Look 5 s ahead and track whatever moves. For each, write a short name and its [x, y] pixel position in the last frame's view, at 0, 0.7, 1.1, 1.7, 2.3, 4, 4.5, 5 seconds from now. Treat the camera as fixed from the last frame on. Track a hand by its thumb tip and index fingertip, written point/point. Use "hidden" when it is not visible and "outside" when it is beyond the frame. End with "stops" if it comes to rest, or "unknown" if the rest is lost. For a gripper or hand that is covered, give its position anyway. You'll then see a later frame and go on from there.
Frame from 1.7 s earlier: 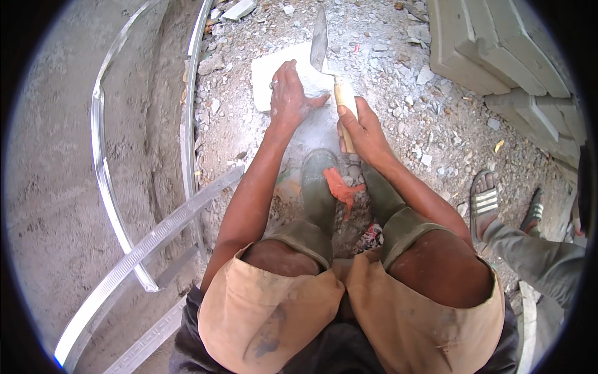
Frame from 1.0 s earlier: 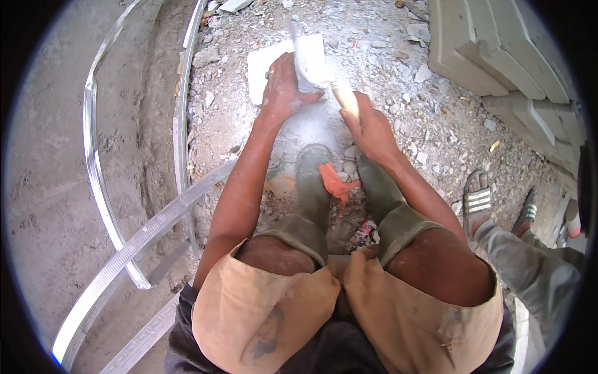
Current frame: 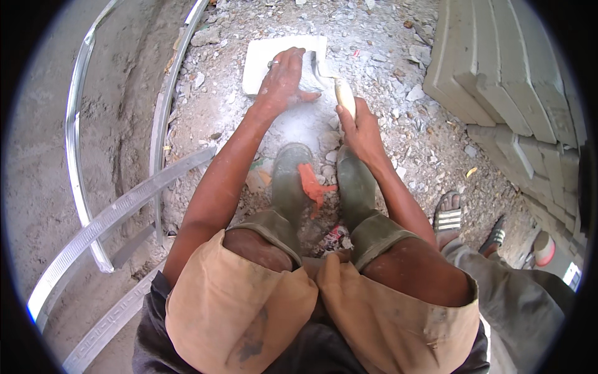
metal trowel with wooden handle: [323, 77] [367, 59] [326, 76] [343, 65] [343, 62] [323, 78] [328, 78] [358, 66]
round white piece of lightweight concrete: [309, 72] [306, 71] [299, 73] [301, 73] [301, 71] [293, 73] [295, 74] [300, 75]
left hand: [314, 92]/[299, 49] [308, 92]/[292, 48] [308, 93]/[285, 50] stops
right hand: [339, 106]/[347, 102] [362, 97]/[357, 96] [352, 98]/[345, 98] [342, 100]/[342, 96] [335, 95]/[337, 94] [346, 109]/[341, 103] [349, 105]/[343, 105] [355, 97]/[352, 95]

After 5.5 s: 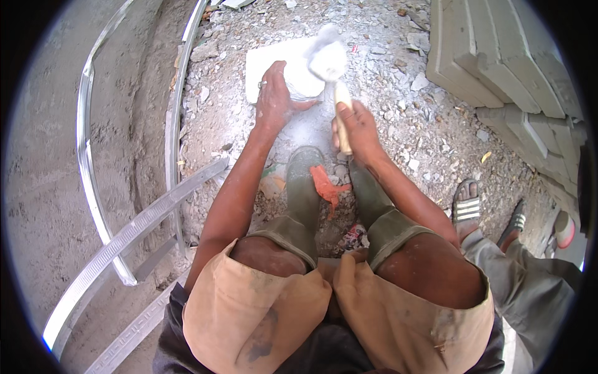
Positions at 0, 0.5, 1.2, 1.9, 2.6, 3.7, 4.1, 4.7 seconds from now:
metal trowel with wooden handle: [332, 75] [342, 68] [312, 78] [292, 86] [303, 77] [302, 86] [308, 79] [311, 85]
round white piece of lightweight concrete: [304, 79] [305, 82] [281, 76] [283, 81] [288, 76] [286, 77] [291, 75] [294, 74]
left hand: [312, 101]/[282, 62] [308, 106]/[283, 62] [291, 95]/[260, 61] [294, 95]/[269, 62] [298, 94]/[269, 61] [297, 94]/[271, 60] [300, 93]/[275, 58] [298, 91]/[277, 56]
right hand: [340, 103]/[338, 108] [357, 101]/[356, 98] [333, 112]/[335, 96] [313, 113]/[314, 100] [322, 114]/[325, 100] [325, 114]/[326, 97] [328, 112]/[333, 95] [333, 115]/[341, 94]

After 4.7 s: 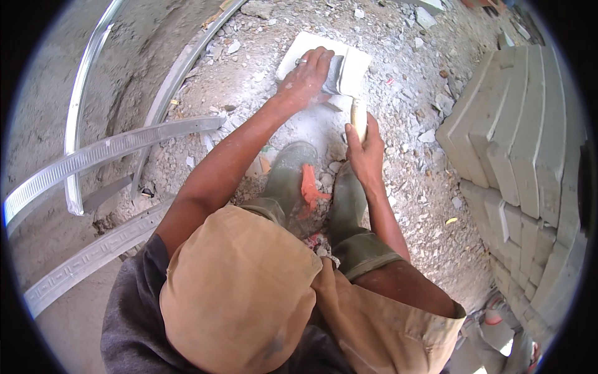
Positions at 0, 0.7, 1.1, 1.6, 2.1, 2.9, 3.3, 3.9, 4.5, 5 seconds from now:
metal trowel with wooden handle: [344, 93] [357, 92] [352, 93] [346, 95] [390, 86] [381, 90] [362, 87] [376, 75] [353, 81] [367, 80]
left hand: [326, 91]/[329, 52] [331, 95]/[334, 54] [328, 93]/[333, 55] [327, 94]/[329, 54] [329, 96]/[323, 53] [326, 96]/[318, 53] [324, 95]/[316, 52] [318, 92]/[318, 47] [310, 100]/[308, 51] [323, 94]/[323, 44]
right hand: [351, 128]/[363, 114] [356, 127]/[368, 119] [358, 124]/[368, 118] [352, 127]/[364, 122] [374, 125]/[390, 116] [366, 129]/[373, 112] [363, 127]/[369, 109] [364, 121]/[376, 102] [358, 127]/[368, 106] [370, 125]/[386, 106]

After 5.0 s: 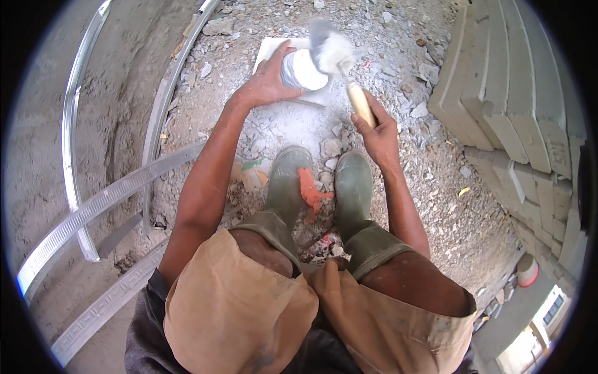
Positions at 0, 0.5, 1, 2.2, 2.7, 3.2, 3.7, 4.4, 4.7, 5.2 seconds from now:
metal trowel with wooden handle: [341, 68] [370, 57] [359, 62] [326, 71] [324, 73] [314, 71] [394, 75] [386, 99] [359, 63] [358, 65]
round white piece of lightweight concrete: [305, 71] [308, 70] [304, 68] [303, 71] [300, 75] [298, 74] [299, 67] [274, 49] [255, 54] [239, 48]
left hand: [301, 94]/[288, 44] [306, 93]/[291, 47] [309, 92]/[287, 49] [312, 95]/[286, 51] [314, 96]/[277, 56] [315, 97]/[279, 57] [302, 86]/[286, 43] [285, 70]/[262, 33] [274, 71]/[240, 44] [260, 64]/[222, 38]
right hand: [355, 114]/[368, 90] [362, 106]/[377, 88] [353, 112]/[365, 91] [343, 115]/[353, 91] [339, 112]/[344, 89] [336, 111]/[342, 87] [382, 117]/[393, 104] [381, 138]/[390, 128] [377, 98]/[382, 83] [376, 96]/[378, 80]

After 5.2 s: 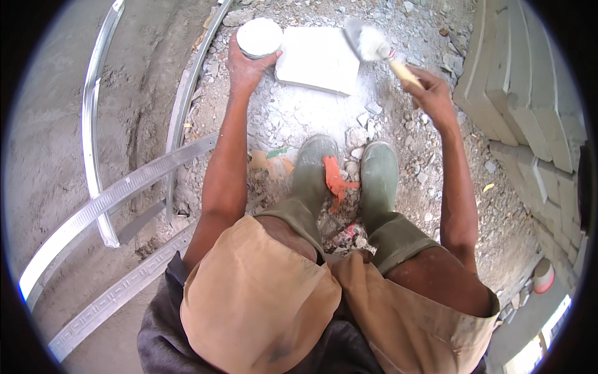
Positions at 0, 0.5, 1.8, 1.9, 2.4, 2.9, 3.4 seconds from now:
metal trowel with wooden handle: [381, 54] [372, 109] [382, 118] stops
round white piece of lightweight concrete: [260, 38] [276, 36] [300, 59] [302, 56] [283, 36] [297, 44] [297, 48]
left hand: [282, 54]/[242, 29] [306, 53]/[271, 30] [309, 70]/[303, 51] [300, 65]/[299, 49] [267, 39]/[266, 31] [296, 56]/[292, 35] [315, 70]/[268, 40]
right hand: [400, 86]/[402, 70] [388, 151]/[390, 137] [384, 155]/[380, 149] unknown

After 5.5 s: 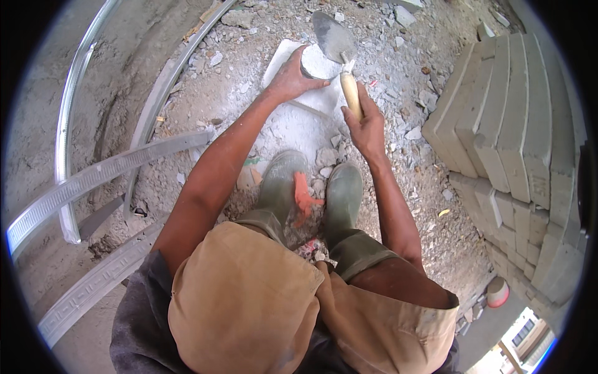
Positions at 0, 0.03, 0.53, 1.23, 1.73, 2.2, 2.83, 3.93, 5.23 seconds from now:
metal trowel with wooden handle: [344, 59] [344, 58] [341, 57] [368, 63] [354, 56] [348, 64] [367, 62] [348, 70] [342, 85]
round white piece of lightweight concrete: [320, 64] [320, 64] [316, 64] [322, 69] [321, 68] [321, 68] [321, 69] [321, 71] [315, 76]
left hand: [329, 85]/[304, 46] [329, 85]/[304, 45] [328, 85]/[301, 47] [328, 94]/[305, 50] [327, 93]/[303, 51] [327, 92]/[303, 51] [325, 92]/[301, 51] [326, 97]/[303, 54] [321, 99]/[301, 56]
right hand: [349, 107]/[366, 83] [348, 107]/[364, 84] [341, 106]/[357, 82] [347, 118]/[366, 95] [344, 116]/[361, 87] [341, 117]/[361, 89] [350, 115]/[372, 92] [347, 116]/[365, 91] [354, 131]/[360, 111]

